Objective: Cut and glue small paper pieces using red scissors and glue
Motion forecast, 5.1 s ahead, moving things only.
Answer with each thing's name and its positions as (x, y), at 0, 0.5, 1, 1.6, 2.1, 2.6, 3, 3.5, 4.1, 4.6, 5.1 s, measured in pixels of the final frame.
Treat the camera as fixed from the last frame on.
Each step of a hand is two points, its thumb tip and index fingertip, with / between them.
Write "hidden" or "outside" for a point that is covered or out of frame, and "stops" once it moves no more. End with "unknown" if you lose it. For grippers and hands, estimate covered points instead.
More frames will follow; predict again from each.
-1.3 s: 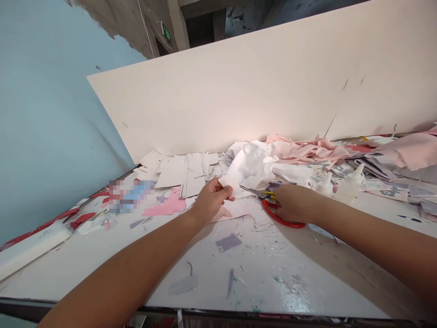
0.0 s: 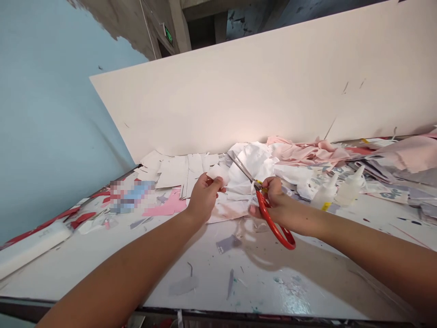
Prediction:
scissors with red and yellow handles: (264, 200) (259, 207) (258, 208) (258, 206) (252, 211) (254, 210) stops
right hand: (254, 212)/(264, 193) (249, 216)/(262, 202) (249, 216)/(263, 204) (244, 209)/(258, 204) (239, 216)/(256, 208) unknown

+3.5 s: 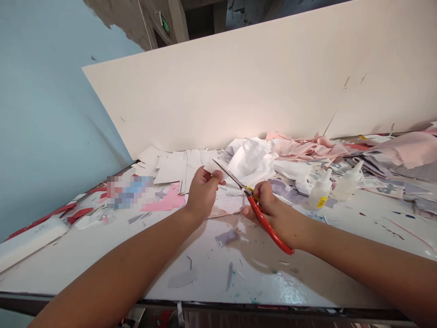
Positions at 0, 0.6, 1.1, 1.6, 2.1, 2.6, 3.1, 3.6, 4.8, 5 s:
left hand: (220, 170)/(217, 173) (222, 171)/(219, 174) (221, 170)/(218, 173) (221, 170)/(217, 174) (220, 168)/(216, 174) (216, 167)/(216, 177) (215, 166)/(214, 177) (216, 168)/(216, 177) (219, 171)/(220, 182) (217, 170)/(218, 182)
right hand: (242, 205)/(257, 202) (247, 208)/(259, 201) (245, 206)/(260, 202) (246, 206)/(260, 202) (247, 209)/(261, 204) (247, 211)/(262, 205) (247, 209)/(261, 206) (248, 213)/(261, 206) stops

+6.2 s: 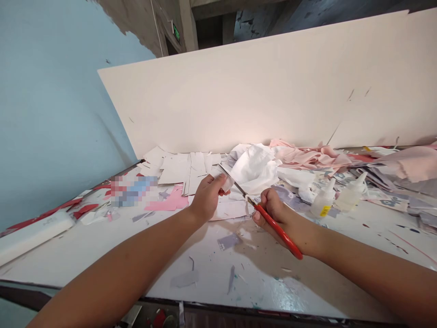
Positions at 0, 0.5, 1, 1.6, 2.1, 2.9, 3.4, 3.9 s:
scissors with red and yellow handles: (261, 209) (259, 209) (261, 210) (262, 208) (263, 208) (263, 203) (278, 201) (282, 207)
small white paper piece: (223, 175) (223, 176) (222, 176) (221, 176) (221, 176) (224, 176) (231, 183) (242, 191)
left hand: (224, 174)/(225, 187) (224, 174)/(225, 186) (226, 176)/(225, 187) (229, 179)/(229, 193) (229, 179)/(226, 194) (228, 177)/(228, 191) (235, 185)/(230, 195) (239, 190)/(237, 191)
right hand: (251, 218)/(265, 209) (251, 220)/(264, 211) (253, 219)/(264, 210) (251, 210)/(267, 208) (251, 212)/(267, 210) (253, 210)/(268, 207) (277, 197)/(281, 195) (254, 199)/(262, 204)

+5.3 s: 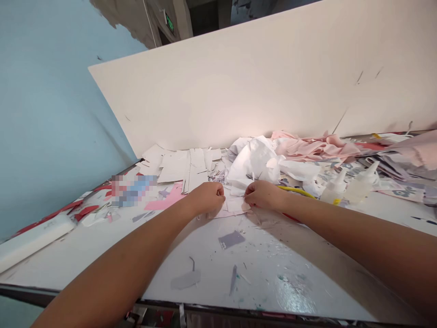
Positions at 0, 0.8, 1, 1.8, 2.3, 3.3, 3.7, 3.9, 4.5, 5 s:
scissors with red and yellow handles: (290, 195) (290, 195) (290, 195) (290, 195) (283, 197) (290, 186) (282, 184) (283, 200) (277, 207) (276, 208)
small white paper piece: (234, 193) (235, 193) (238, 190) (239, 188) (236, 185) (233, 179) (230, 178) stops
left hand: (223, 199)/(221, 201) (231, 197)/(227, 196) (240, 198)/(240, 196) (240, 194)/(238, 199) (238, 194)/(237, 198) (236, 182)/(233, 190) (232, 178)/(231, 184) (230, 175)/(229, 183) (234, 177)/(231, 184) (236, 179)/(234, 186)
right hand: (249, 203)/(249, 204) (248, 200)/(248, 201) (246, 193)/(245, 194) (275, 195)/(264, 195) (285, 203)/(293, 204) (283, 174)/(286, 192) (271, 197)/(280, 190) (270, 212)/(276, 201) (261, 215)/(274, 206) (260, 214)/(274, 208)

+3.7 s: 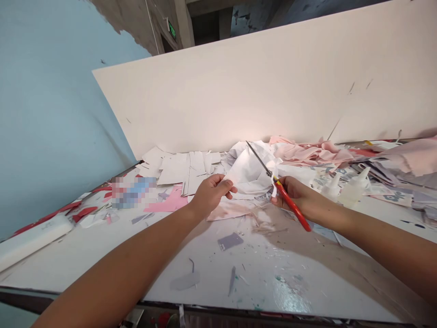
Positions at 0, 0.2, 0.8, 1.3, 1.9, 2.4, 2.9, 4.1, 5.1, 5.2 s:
scissors with red and yellow handles: (279, 187) (280, 201) (275, 207) (274, 208) (273, 207) (272, 208) (269, 206) (270, 208) (277, 194) (277, 193)
right hand: (270, 200)/(278, 193) (268, 214)/(274, 204) (259, 217)/(272, 209) (258, 216)/(272, 210) (259, 216)/(273, 211) (258, 214)/(273, 211) (257, 213)/(272, 212) (256, 213)/(275, 216) (265, 203)/(279, 196) (265, 202)/(278, 199)

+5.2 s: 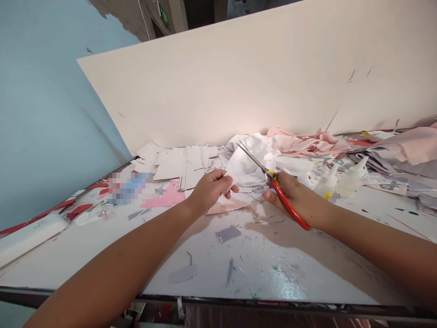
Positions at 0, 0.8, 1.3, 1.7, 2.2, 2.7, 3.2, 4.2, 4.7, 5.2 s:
scissors with red and yellow handles: (274, 183) (267, 200) (267, 200) (265, 199) (276, 183) (271, 183) (275, 189) (281, 189) stops
glue bottle with yellow label: (326, 185) (326, 185) (326, 185) (326, 185) (326, 185) (326, 185) (326, 185) hidden hidden (339, 161)
left hand: (233, 178)/(229, 186) (238, 178)/(237, 187) (237, 178)/(237, 186) (237, 178)/(237, 186) (239, 179)/(240, 188) (238, 187)/(236, 182) (235, 190)/(234, 193) (234, 196)/(234, 203) (235, 197)/(234, 202) (233, 195)/(239, 193)
right hand: (262, 194)/(275, 191) (254, 211)/(269, 208) (253, 207)/(267, 209) (252, 206)/(270, 209) (262, 187)/(274, 193) (266, 188)/(277, 188) (273, 193)/(284, 189) (280, 184)/(293, 183) unknown

